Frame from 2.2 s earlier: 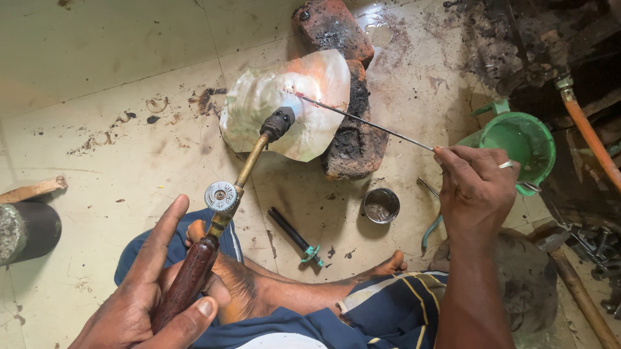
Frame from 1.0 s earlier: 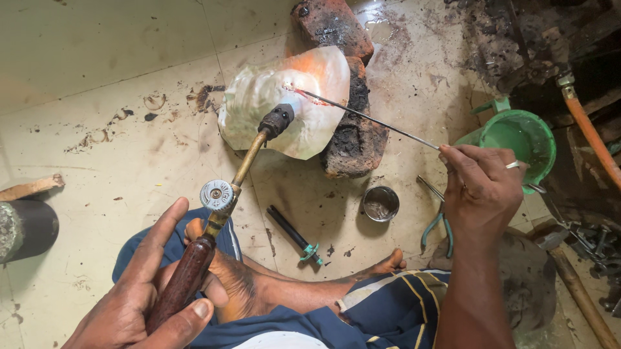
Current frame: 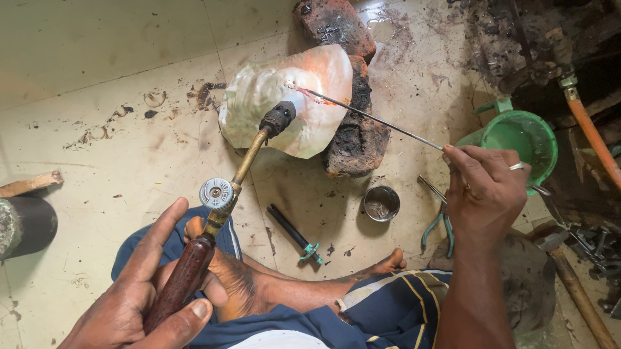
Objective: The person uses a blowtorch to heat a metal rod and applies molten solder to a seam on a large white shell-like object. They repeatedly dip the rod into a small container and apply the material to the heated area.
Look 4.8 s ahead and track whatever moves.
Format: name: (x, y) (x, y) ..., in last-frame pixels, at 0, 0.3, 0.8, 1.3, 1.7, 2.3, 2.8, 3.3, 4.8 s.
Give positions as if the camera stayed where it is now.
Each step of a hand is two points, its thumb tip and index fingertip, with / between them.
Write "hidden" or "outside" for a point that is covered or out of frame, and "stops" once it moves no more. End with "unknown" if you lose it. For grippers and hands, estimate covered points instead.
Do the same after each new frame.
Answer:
long thin metal rod: (413, 136) (422, 137) (422, 136) (430, 130) (423, 133) stops
right hand: (451, 161)/(449, 152) (458, 160)/(456, 151) (458, 157)/(458, 150) (474, 150)/(473, 148) (468, 157)/(465, 150) stops

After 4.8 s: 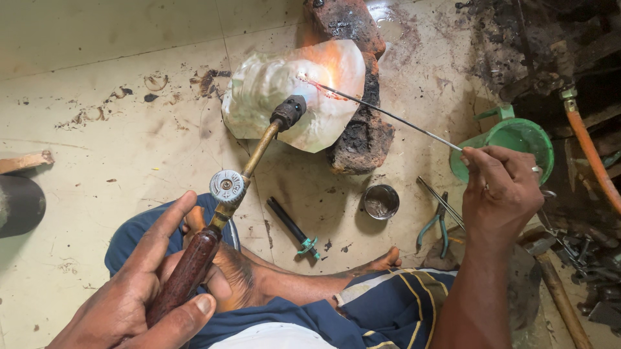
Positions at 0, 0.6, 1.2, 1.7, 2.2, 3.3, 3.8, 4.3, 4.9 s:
brass blowtorch with dark red handle: (224, 210) (224, 211) (223, 211) (222, 211) (223, 211) (216, 188) (218, 190) (220, 190) (213, 167)
long thin metal rod: (429, 134) (428, 133) (430, 133) (430, 131) (429, 132) (440, 130) (438, 128) (440, 124) (455, 126)
left hand: (203, 300)/(181, 217) (203, 300)/(182, 217) (202, 301)/(182, 217) (201, 299)/(180, 218) (203, 296)/(185, 214) (195, 273)/(187, 176) (196, 280)/(191, 180) (198, 284)/(188, 190) (189, 258)/(170, 152)
right hand: (470, 159)/(469, 150) (473, 160)/(472, 152) (473, 159)/(472, 150) (473, 159)/(472, 150) (469, 159)/(471, 153) (484, 152)/(481, 150) (485, 150)/(477, 147) (486, 150)/(481, 146) (504, 156)/(496, 146)

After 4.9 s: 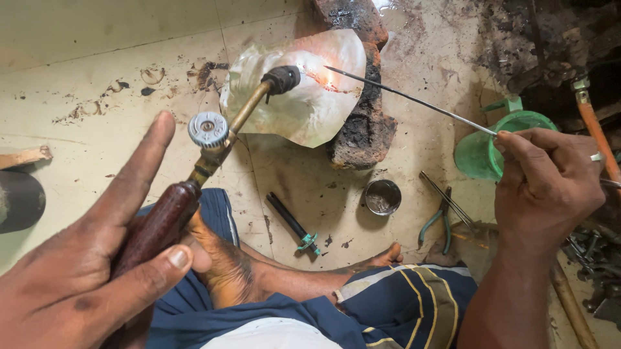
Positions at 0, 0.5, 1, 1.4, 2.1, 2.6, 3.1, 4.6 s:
brass blowtorch with dark red handle: (211, 159) (191, 138) (183, 130) (180, 139) (193, 145) (187, 142) (185, 143) (181, 144)
long thin metal rod: (463, 119) (473, 112) (470, 113) (464, 117) (459, 118) stops
left hand: (185, 253)/(166, 143) (145, 243)/(136, 144) (125, 217)/(138, 130) (114, 234)/(134, 153) (132, 237)/(150, 160) (126, 234)/(146, 157) (120, 237)/(143, 156) (117, 238)/(143, 156)
right hand: (513, 151)/(506, 141) (529, 135)/(523, 132) (518, 138)/(515, 135) (508, 143)/(505, 134) (501, 140)/(498, 136) (498, 135)/(495, 135) (501, 139)/(496, 133) (500, 142)/(496, 133)

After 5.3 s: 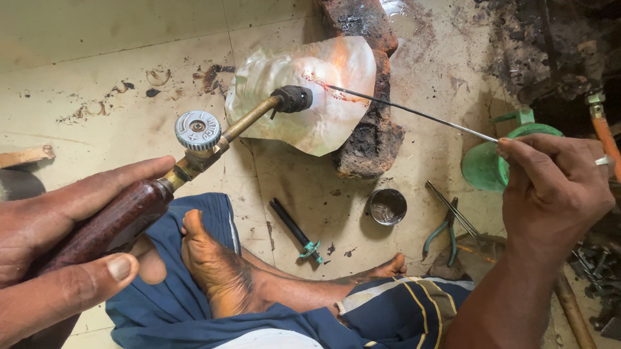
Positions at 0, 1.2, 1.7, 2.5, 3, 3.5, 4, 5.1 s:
left hand: (121, 264)/(144, 179) (119, 264)/(147, 178) (114, 266)/(141, 179) (110, 270)/(139, 179) (109, 267)/(139, 175) (111, 268)/(141, 175) (110, 268)/(141, 175) (108, 272)/(139, 179)

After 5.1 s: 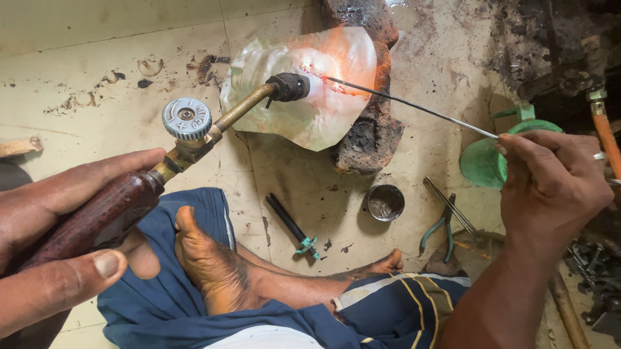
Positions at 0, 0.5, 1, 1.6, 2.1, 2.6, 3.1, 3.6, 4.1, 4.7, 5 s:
brass blowtorch with dark red handle: (182, 155) (180, 154) (170, 153) (168, 156) (157, 147) (132, 142) (156, 159) (157, 161) stops
left hand: (101, 268)/(133, 172) (104, 267)/(133, 174) (94, 263)/(119, 173) (92, 268)/(119, 177) (77, 264)/(105, 165) (58, 263)/(87, 157) (80, 280)/(111, 175) (80, 282)/(112, 179) (86, 286)/(120, 182) (87, 284)/(115, 185) (87, 281)/(117, 181)
right hand: (509, 143)/(514, 141) (515, 156)/(515, 142) (512, 155)/(518, 149) (513, 153)/(514, 141) (513, 144)/(513, 140) (507, 148)/(507, 136) (506, 144)/(506, 133) (510, 145)/(506, 134) (511, 146)/(515, 141) (509, 147)/(508, 137) (504, 139)/(505, 136)

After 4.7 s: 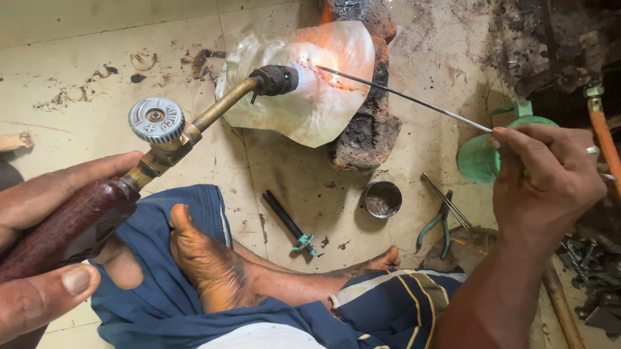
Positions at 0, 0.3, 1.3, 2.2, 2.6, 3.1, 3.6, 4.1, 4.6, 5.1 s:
brass blowtorch with dark red handle: (156, 159) (154, 158) (168, 163) (123, 146) (137, 156) (165, 167) (174, 170) (174, 169) (172, 169) (125, 147)
long thin metal rod: (460, 118) (455, 117) (465, 123) (457, 117) (455, 120) (463, 123) (467, 127) (464, 125) (468, 128) (469, 128)
left hand: (79, 283)/(108, 181) (79, 280)/(110, 177) (92, 283)/(122, 181) (60, 264)/(80, 157) (72, 272)/(94, 169) (91, 286)/(118, 187) (100, 285)/(124, 190) (99, 286)/(129, 184) (101, 285)/(128, 188) (61, 271)/(80, 157)
right hand: (504, 144)/(504, 134) (500, 136)/(501, 133) (511, 141)/(511, 135) (506, 142)/(502, 133) (501, 141)/(500, 132) (507, 144)/(512, 138) (512, 151)/(513, 137) (511, 148)/(511, 135) (511, 141)/(514, 139) (514, 142)/(517, 139)

